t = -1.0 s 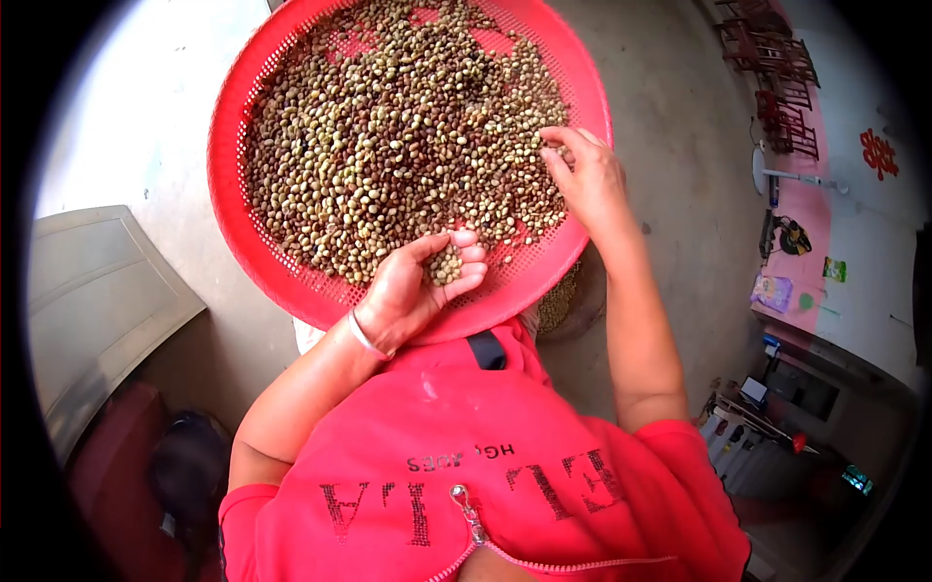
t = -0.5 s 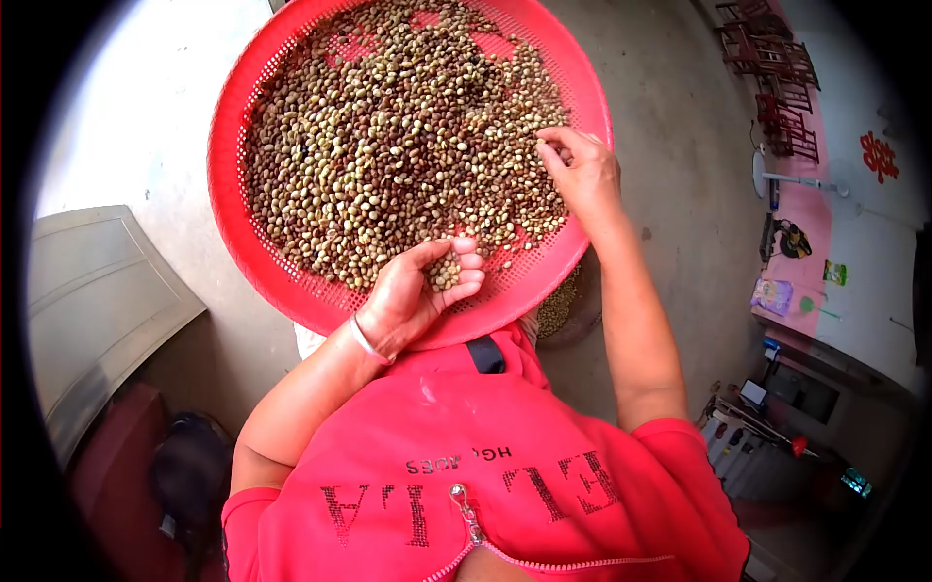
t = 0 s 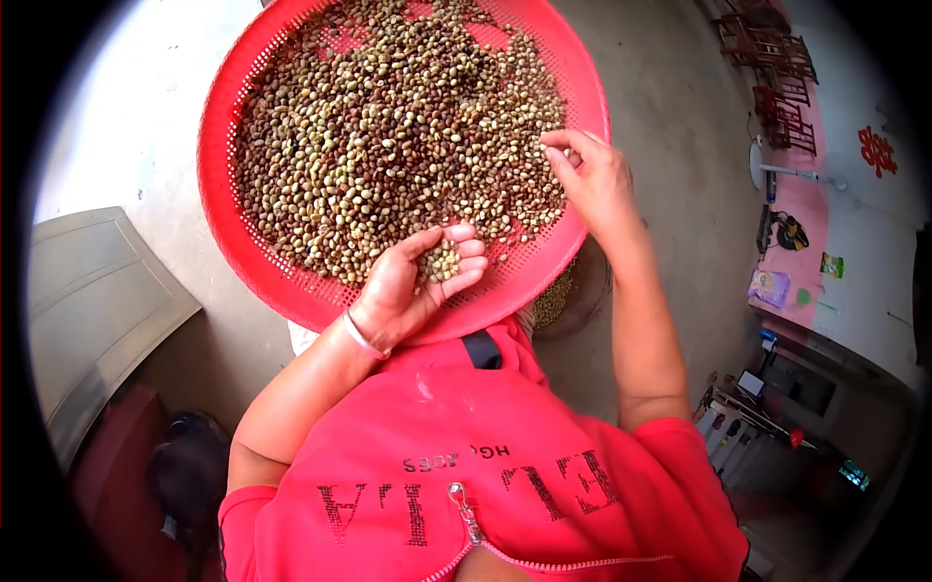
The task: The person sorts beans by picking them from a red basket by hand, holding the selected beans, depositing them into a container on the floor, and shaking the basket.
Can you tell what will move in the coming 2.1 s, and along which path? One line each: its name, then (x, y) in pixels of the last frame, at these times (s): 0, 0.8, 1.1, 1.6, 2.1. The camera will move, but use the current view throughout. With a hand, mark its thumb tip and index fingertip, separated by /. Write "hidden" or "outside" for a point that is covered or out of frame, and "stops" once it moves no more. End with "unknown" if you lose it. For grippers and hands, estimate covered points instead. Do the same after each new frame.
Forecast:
right hand: (542, 156)/(545, 143) (535, 155)/(543, 142) (519, 196)/(521, 177) (544, 175)/(547, 163) (513, 207)/(511, 195)

